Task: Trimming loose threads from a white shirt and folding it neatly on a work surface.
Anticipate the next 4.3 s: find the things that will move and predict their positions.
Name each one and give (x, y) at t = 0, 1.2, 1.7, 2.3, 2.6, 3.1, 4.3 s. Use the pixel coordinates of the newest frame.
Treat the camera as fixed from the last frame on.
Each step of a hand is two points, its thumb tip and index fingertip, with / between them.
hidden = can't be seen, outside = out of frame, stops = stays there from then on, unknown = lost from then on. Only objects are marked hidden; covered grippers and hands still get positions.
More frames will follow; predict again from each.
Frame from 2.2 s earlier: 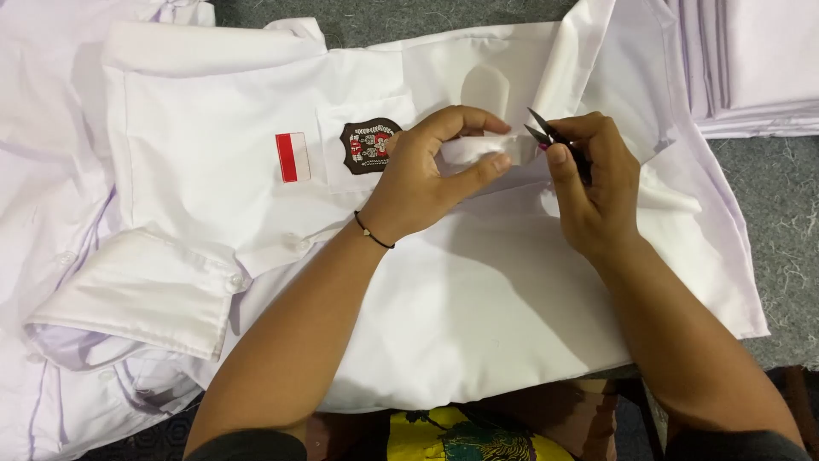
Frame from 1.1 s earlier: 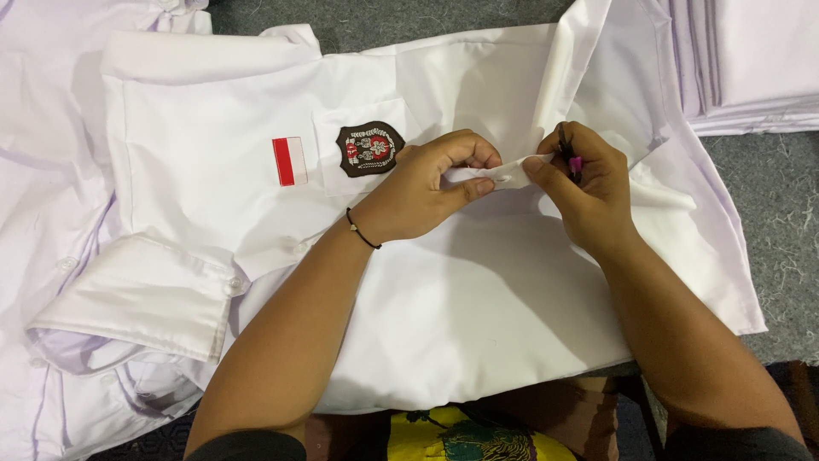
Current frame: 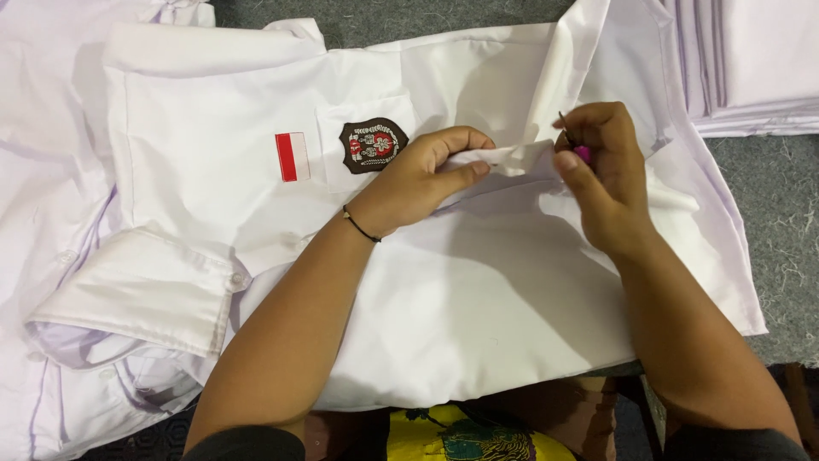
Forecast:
black and pink thread snips: (576, 147) (540, 170) (539, 171) (534, 171) (531, 167) (535, 178) (560, 160)
left hand: (483, 169)/(501, 159) (487, 154)/(492, 149) (489, 151)/(493, 145) (489, 155)/(496, 150) (491, 154)/(496, 147) (490, 152)/(494, 147) (496, 160)/(501, 136)
right hand: (559, 145)/(559, 121) (541, 170)/(539, 182) (543, 169)/(537, 183) (539, 169)/(532, 184) (546, 162)/(528, 176) (552, 150)/(520, 201) (574, 141)/(533, 173)

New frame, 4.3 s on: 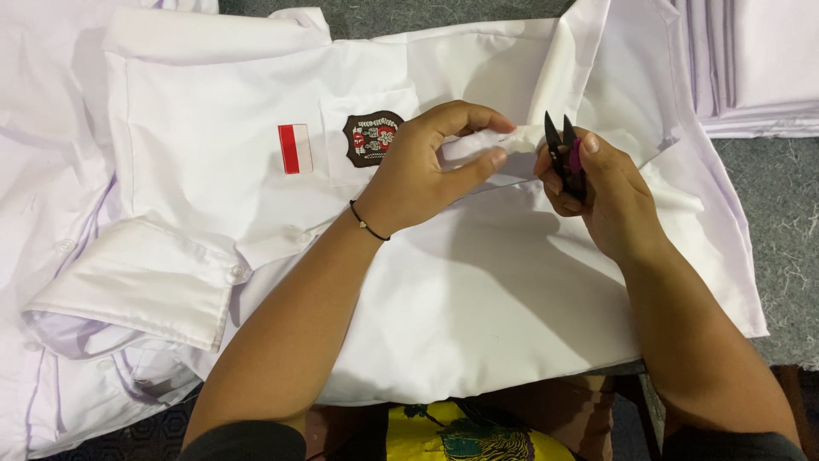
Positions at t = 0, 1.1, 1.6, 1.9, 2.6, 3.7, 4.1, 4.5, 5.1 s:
white shirt with flag patch and crest: (429, 224) (429, 221) (430, 221) (431, 221) (428, 224) (435, 236) (443, 232) (432, 226) (428, 227)
black and pink thread snips: (567, 156) (543, 158) (539, 162) (540, 164) (613, 116) (814, 224) outside outside (811, 222)
left hand: (503, 154)/(508, 131) (496, 130)/(495, 132) (500, 139)/(498, 140) (500, 139)/(498, 141) (517, 263)/(521, 262) (504, 163)/(508, 159) (509, 174)/(520, 162) (469, 170)/(498, 115) (468, 171)/(465, 177)
right hand: (582, 137)/(539, 169) (531, 164)/(551, 145) (524, 165)/(545, 151) (525, 164)/(544, 154) (628, 112)/(589, 115) (773, 211)/(799, 205) (623, 200)/(641, 165) (705, 71)/(678, 56) (771, 135)/(781, 76)

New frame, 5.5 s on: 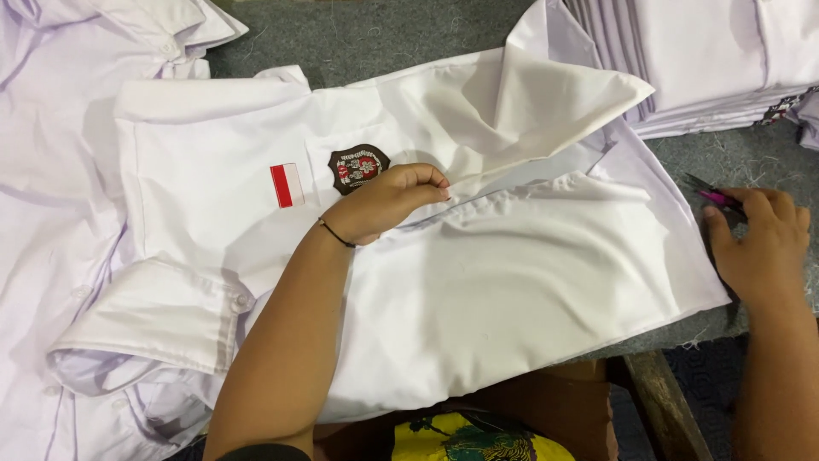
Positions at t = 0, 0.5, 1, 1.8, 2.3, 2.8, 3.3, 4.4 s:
left hand: (446, 193)/(449, 197) (446, 194)/(450, 195) (429, 178)/(438, 176) (437, 186)/(445, 183) (441, 193)/(448, 193) (443, 192)/(449, 194) (451, 211)/(446, 199) (443, 204)/(445, 207)
right hand: (713, 213)/(729, 194) (575, 215)/(569, 199) (449, 220)/(446, 205) (457, 207)/(454, 200) (459, 205)/(460, 198) (459, 203)/(460, 200) (459, 200)/(464, 183) (464, 197)/(466, 209)

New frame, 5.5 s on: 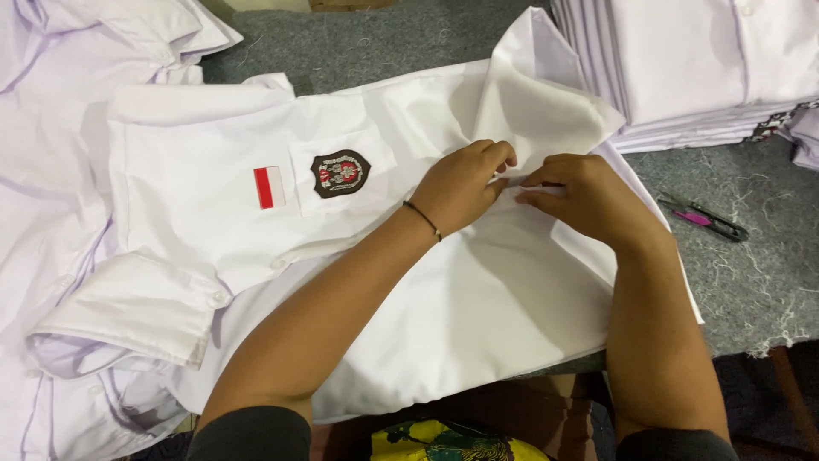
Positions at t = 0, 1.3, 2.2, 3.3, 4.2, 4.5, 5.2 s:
white shirt with flag patch and crest: (390, 237) (391, 239) (390, 239) (388, 230) (382, 231) (383, 235) (373, 238)
left hand: (500, 182)/(508, 166) (509, 168)/(515, 175) (514, 174)/(514, 174) (509, 179)/(521, 160) (496, 196)/(498, 188) (490, 230)/(505, 195) (420, 317)/(422, 276)
right hand: (526, 198)/(523, 188) (517, 191)/(517, 189) (519, 189)/(522, 188) (517, 183)/(526, 177) (518, 187)/(526, 182) (520, 189)/(521, 193) (499, 203)/(513, 194)

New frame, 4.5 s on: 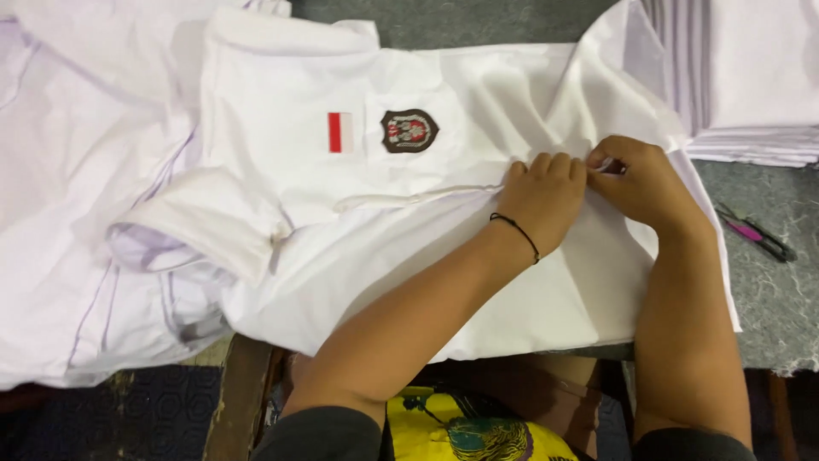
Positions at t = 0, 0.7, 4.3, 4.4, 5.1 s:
white shirt with flag patch and crest: (442, 199) (433, 199) (478, 242) (474, 237) (475, 247)
left hand: (547, 211)/(570, 178) (479, 276)/(491, 236) (275, 135)/(248, 61) (274, 171)/(268, 115) (250, 337)/(217, 302)
right hand: (591, 173)/(591, 176) (570, 182)/(582, 177) (722, 90)/(760, 39) (657, 161)/(680, 115) (688, 307)/(699, 305)

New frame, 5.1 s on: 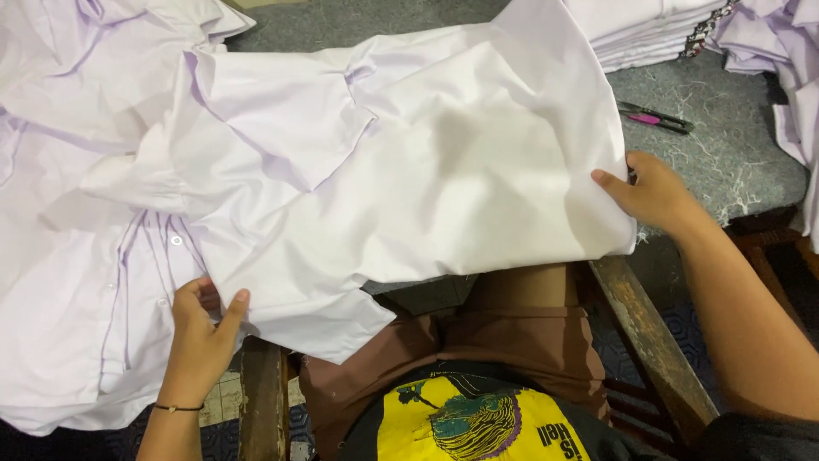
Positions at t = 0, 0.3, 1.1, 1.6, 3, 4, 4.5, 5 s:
white shirt with flag patch and crest: (409, 173) (407, 173) (424, 213) (416, 181) (404, 167) (423, 193) (393, 179) (418, 211)
left hand: (242, 294)/(210, 282) (229, 301)/(196, 282) (311, 272)/(292, 211) (219, 66)/(229, 56) (231, 61)/(244, 68) (233, 125)/(203, 82) (180, 200)/(155, 200) (229, 121)/(193, 105)
right hand: (598, 174)/(613, 176) (608, 164)/(607, 178) (635, 193)/(644, 204) (654, 128)/(664, 129) (367, 31)/outside (490, 31)/(505, 25) (496, 9)/(526, 7) (485, 28)/(494, 26)

